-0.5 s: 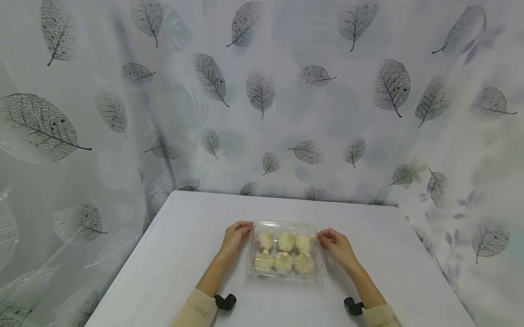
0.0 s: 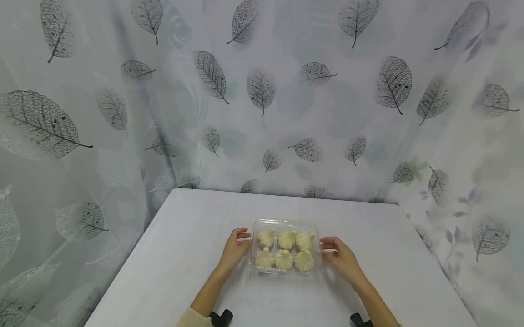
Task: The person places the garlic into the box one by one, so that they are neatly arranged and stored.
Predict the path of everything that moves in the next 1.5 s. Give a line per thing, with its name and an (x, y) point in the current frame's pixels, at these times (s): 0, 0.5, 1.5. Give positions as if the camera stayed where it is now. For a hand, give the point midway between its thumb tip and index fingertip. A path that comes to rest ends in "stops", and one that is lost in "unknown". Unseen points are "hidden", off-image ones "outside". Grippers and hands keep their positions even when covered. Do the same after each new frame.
left hand: (252, 235) (250, 247) (254, 265)
right hand: (323, 247) (325, 260) (323, 274)

